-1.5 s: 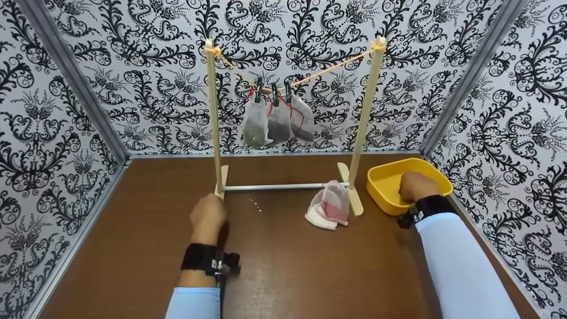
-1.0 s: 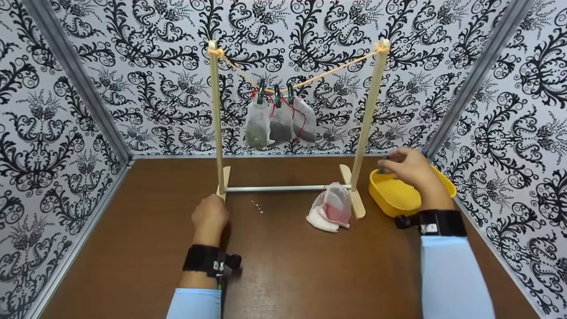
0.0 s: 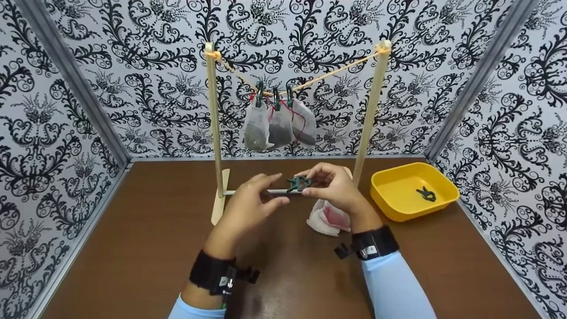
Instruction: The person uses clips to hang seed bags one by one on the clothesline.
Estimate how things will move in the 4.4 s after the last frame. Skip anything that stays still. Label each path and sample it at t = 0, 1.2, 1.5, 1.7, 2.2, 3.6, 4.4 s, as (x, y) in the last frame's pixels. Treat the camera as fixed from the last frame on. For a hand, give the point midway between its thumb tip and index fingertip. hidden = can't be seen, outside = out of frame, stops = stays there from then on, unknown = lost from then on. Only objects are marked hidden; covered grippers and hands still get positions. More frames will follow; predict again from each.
dark green clip: (299, 183) (284, 191) (282, 191) (282, 191) (281, 190) (290, 85) (303, 87)
mesh bag of pink seeds: (336, 214) (337, 209) (336, 209) (336, 209) (334, 206) (316, 116) (311, 121)
left hand: (287, 189) (277, 194) (275, 195) (274, 195) (273, 194) (274, 87) (292, 87)
right hand: (307, 188) (342, 191) (345, 197) (345, 200) (342, 192) (322, 101) (315, 99)

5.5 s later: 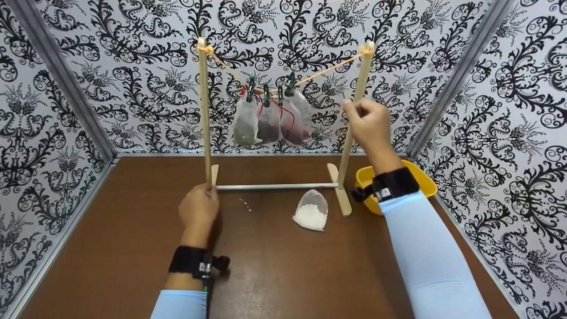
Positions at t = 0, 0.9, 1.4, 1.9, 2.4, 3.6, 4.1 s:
dark green clip: hidden hidden (391, 190) (381, 168) (334, 168) (276, 186) (270, 188)
left hand: (216, 190) (207, 206) (208, 208) (212, 207) (261, 187) (271, 190) (263, 188)
right hand: (347, 110) (409, 198) (402, 199) (386, 178) (337, 175) (306, 185) (321, 204)

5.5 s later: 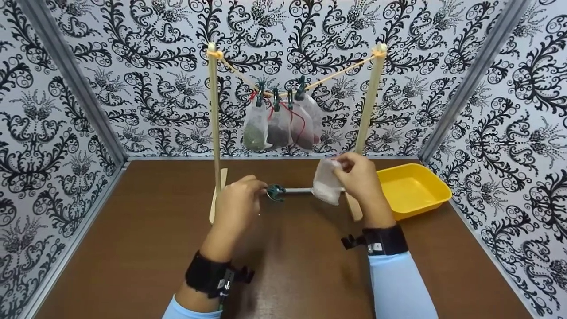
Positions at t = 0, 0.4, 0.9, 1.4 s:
dark green clip: (275, 191) (275, 192) (293, 134) (309, 74)
mesh bag of white seeds: (328, 182) (344, 142) (331, 116) (325, 112)
left hand: (265, 190) (266, 190) (279, 134) (295, 72)
right hand: (335, 167) (350, 131) (340, 105) (333, 96)

